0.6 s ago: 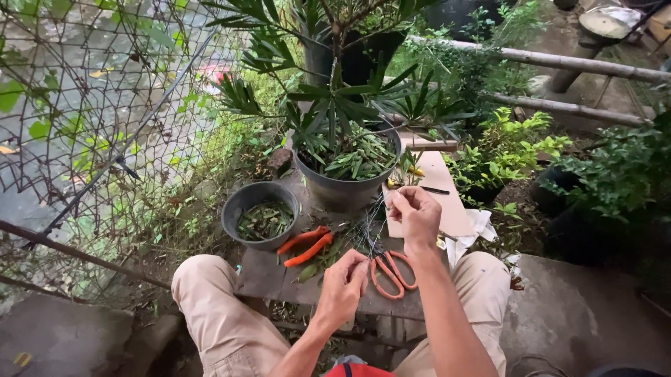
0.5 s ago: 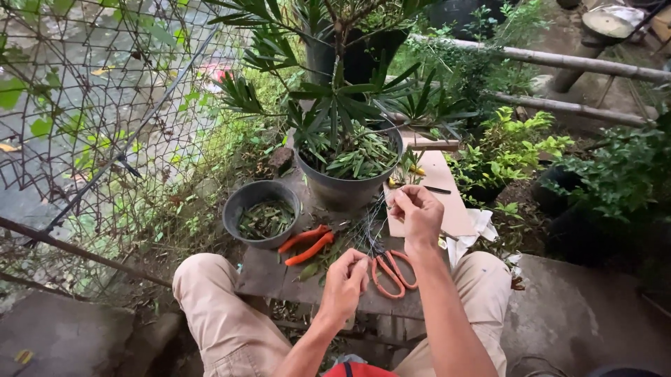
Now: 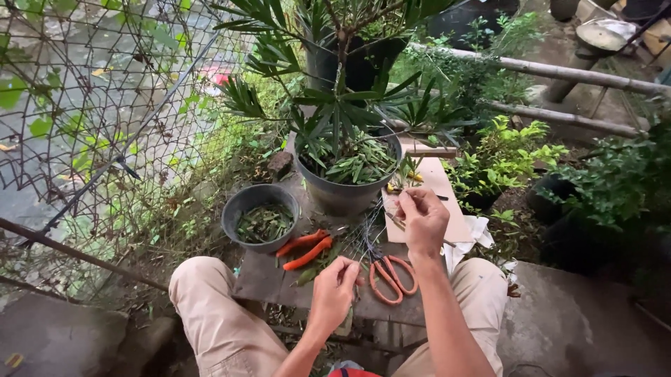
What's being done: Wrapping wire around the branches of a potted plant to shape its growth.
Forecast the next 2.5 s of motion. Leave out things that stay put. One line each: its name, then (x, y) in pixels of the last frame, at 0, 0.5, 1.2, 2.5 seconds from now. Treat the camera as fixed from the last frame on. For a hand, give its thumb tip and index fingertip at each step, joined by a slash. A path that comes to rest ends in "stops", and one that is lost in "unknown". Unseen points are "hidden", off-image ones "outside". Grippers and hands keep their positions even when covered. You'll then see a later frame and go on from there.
left hand: (355, 265)/(360, 278) (356, 264)/(354, 286) (355, 263)/(348, 282) (350, 271)/(344, 289)

